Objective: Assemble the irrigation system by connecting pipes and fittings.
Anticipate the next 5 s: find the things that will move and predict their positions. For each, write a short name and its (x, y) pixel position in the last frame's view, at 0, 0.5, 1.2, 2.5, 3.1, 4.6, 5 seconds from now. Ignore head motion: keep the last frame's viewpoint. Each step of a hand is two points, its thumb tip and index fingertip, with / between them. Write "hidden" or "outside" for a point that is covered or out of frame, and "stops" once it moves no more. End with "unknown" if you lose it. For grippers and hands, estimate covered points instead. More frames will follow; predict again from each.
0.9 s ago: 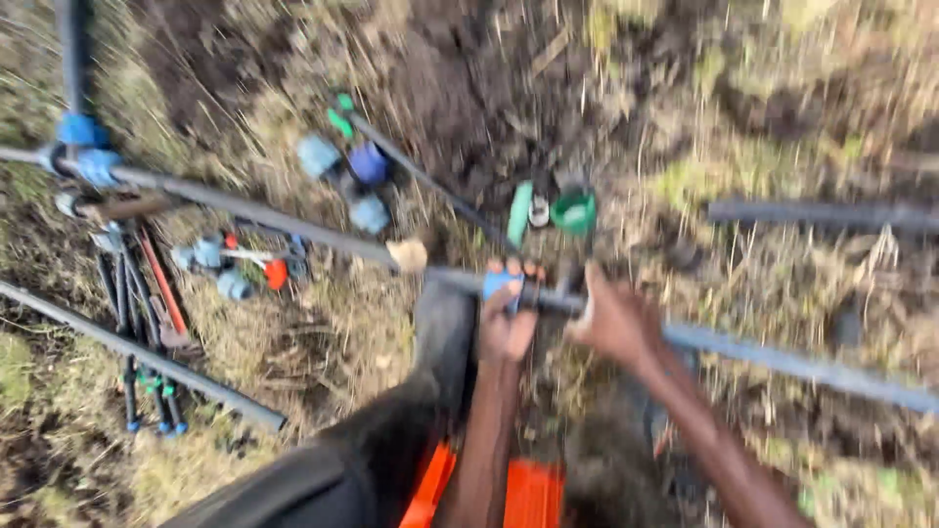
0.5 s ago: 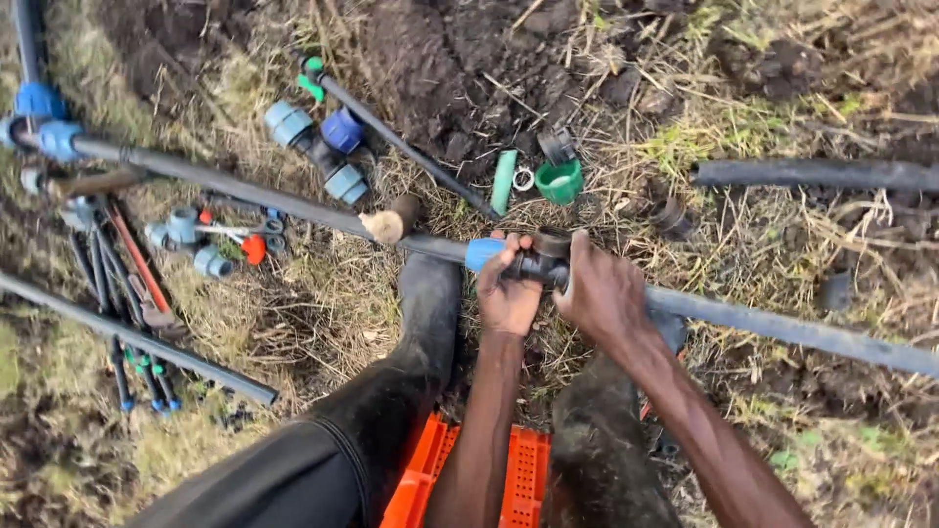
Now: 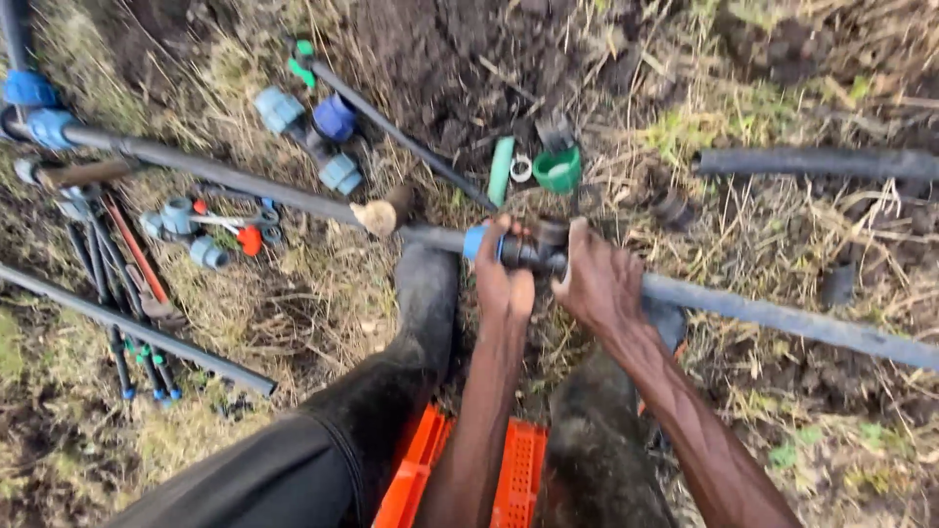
black tee fitting with blue compression nuts: (543, 254) (543, 265) (544, 256) (541, 272) stops
long grey pipe with blue stripe: (792, 321) (785, 324) (777, 325) (769, 333) (768, 340) (777, 331) (778, 333)
left hand: (507, 220)/(493, 218) (491, 224)/(487, 217) (496, 222)/(496, 228) (489, 229)/(477, 241) (483, 228)/(484, 237) (482, 234)/(479, 244) (496, 231)/(495, 229)
right hand: (561, 274)/(579, 228) (555, 287)/(580, 236) (557, 282)/(583, 232) (574, 305)/(590, 261) (573, 304)/(579, 253) (610, 303)/(584, 276) (602, 300)/(585, 258)

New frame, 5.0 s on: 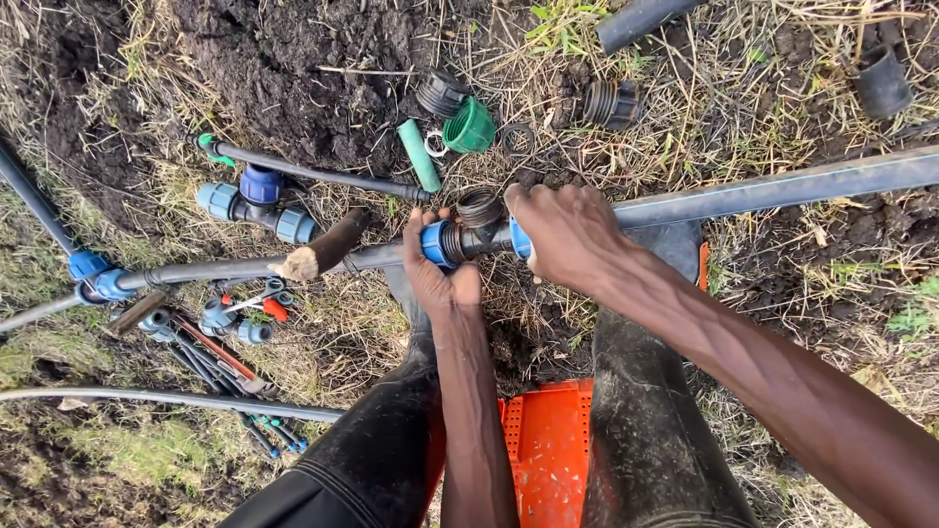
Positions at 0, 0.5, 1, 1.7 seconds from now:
long grey pipe with blue stripe: (778, 189) (755, 198) (739, 200) (739, 226)
left hand: (415, 216)/(416, 214) (440, 218)/(428, 220) (438, 233)/(414, 233) (431, 244)/(412, 248)
right hand: (557, 238)/(523, 199) (547, 217)/(516, 198) (553, 244)/(528, 214) (539, 268)/(526, 217)

